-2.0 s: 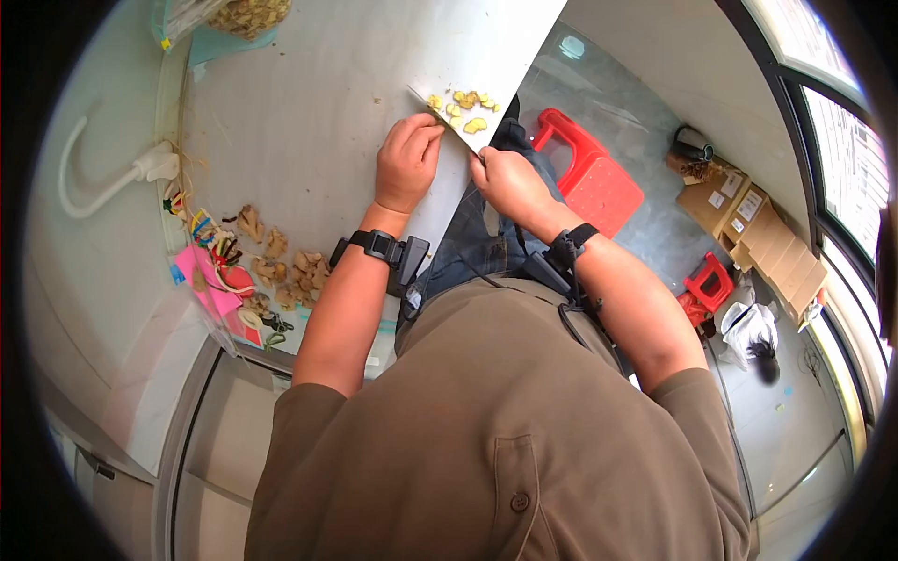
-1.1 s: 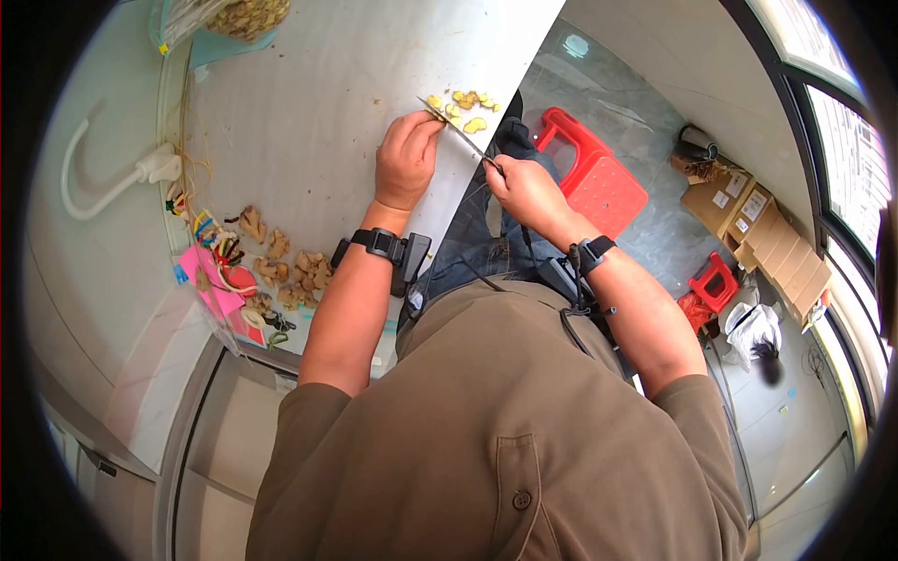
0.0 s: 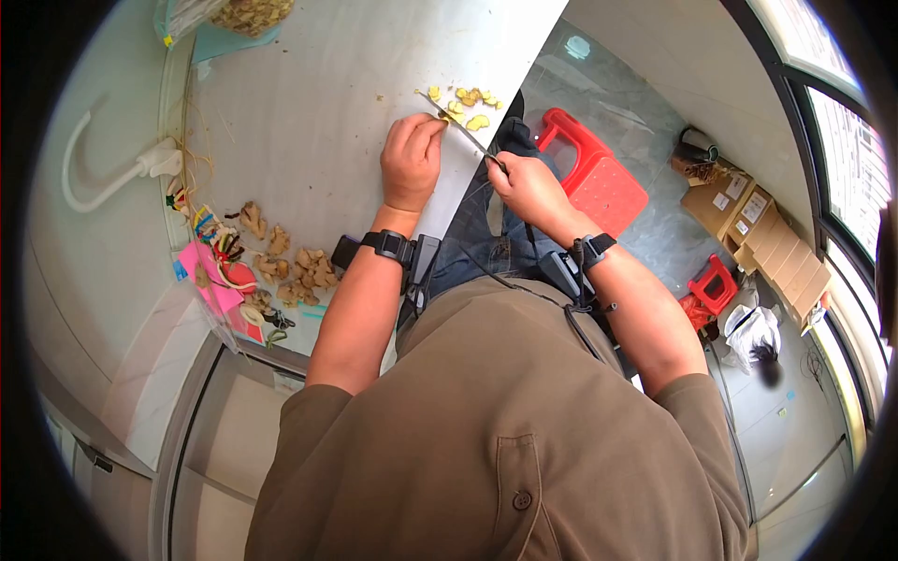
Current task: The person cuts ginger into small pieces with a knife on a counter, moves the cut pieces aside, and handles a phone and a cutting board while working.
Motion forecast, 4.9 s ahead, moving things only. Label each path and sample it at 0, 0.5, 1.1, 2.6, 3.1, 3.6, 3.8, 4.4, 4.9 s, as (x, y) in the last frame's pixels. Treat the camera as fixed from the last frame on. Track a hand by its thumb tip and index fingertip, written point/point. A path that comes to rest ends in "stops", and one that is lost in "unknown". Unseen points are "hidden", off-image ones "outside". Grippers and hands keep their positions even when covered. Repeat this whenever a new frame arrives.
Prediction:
kitchen knife: (463, 130) (461, 132) (454, 128) (484, 101) (478, 66) (407, 98) (403, 122) (459, 97) (439, 130)
left hand: (436, 132)/(440, 124) (436, 130)/(438, 123) (441, 133)/(443, 128) (362, 54)/(354, 49) (461, 94)/(461, 77) (313, 86)/(379, 47) (319, 123)/(369, 103) (329, 98)/(336, 91) (301, 129)/(273, 127)
right hand: (488, 165)/(497, 173) (484, 171)/(495, 179) (474, 162)/(483, 172) (509, 135)/(515, 147) (512, 98)/(523, 112) (455, 117)/(490, 130) (449, 134)/(485, 147) (495, 127)/(514, 148) (472, 158)/(494, 178)

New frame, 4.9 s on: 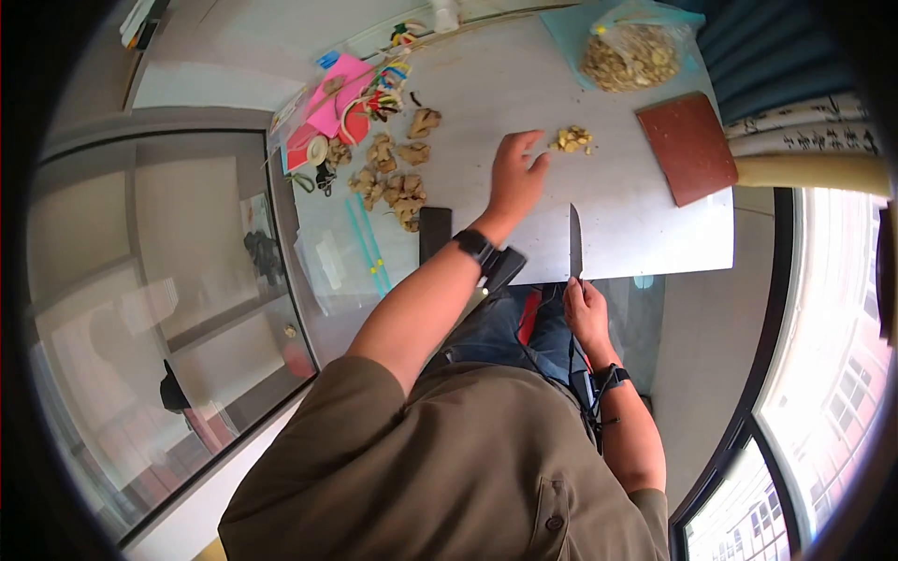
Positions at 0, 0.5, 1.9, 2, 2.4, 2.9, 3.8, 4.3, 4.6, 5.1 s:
kitchen knife: (575, 247) (559, 240) (599, 251) (606, 251) (628, 254) (620, 257) (611, 264) stops
knobby ginger root: (382, 153) (382, 153) (582, 230) (587, 226) (600, 227) (590, 231) (578, 216) (570, 208) (566, 204) (556, 172)
left hand: (546, 157)/(540, 133) (368, 165)/(357, 149) (567, 225)/(557, 237) (574, 224)/(565, 230) (590, 233)/(603, 209) (591, 237)/(589, 217) (585, 221)/(588, 211) (577, 211)/(579, 202) (576, 200)/(577, 197) (558, 170)/(563, 158)
right hand: (570, 279)/(564, 299) (559, 266)/(549, 285) (592, 282)/(575, 289) (599, 282)/(583, 289) (627, 285)/(611, 296) (616, 287)/(602, 304) (597, 292)/(580, 305) stops

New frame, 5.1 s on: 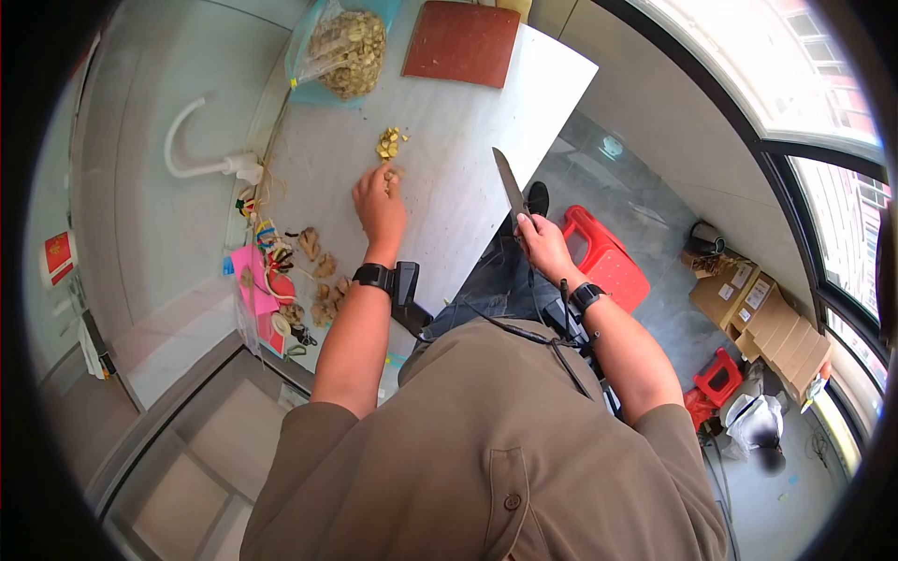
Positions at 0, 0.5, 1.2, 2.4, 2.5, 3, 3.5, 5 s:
knobby ginger root: (391, 180) (473, 170) (469, 183) (485, 187) (486, 186) (491, 191) stops
left hand: (392, 177)/(386, 166) (481, 186)/(471, 160) (482, 186)/(466, 168) (488, 194)/(485, 182) (489, 194)/(485, 181) (492, 197)/(492, 188) stops

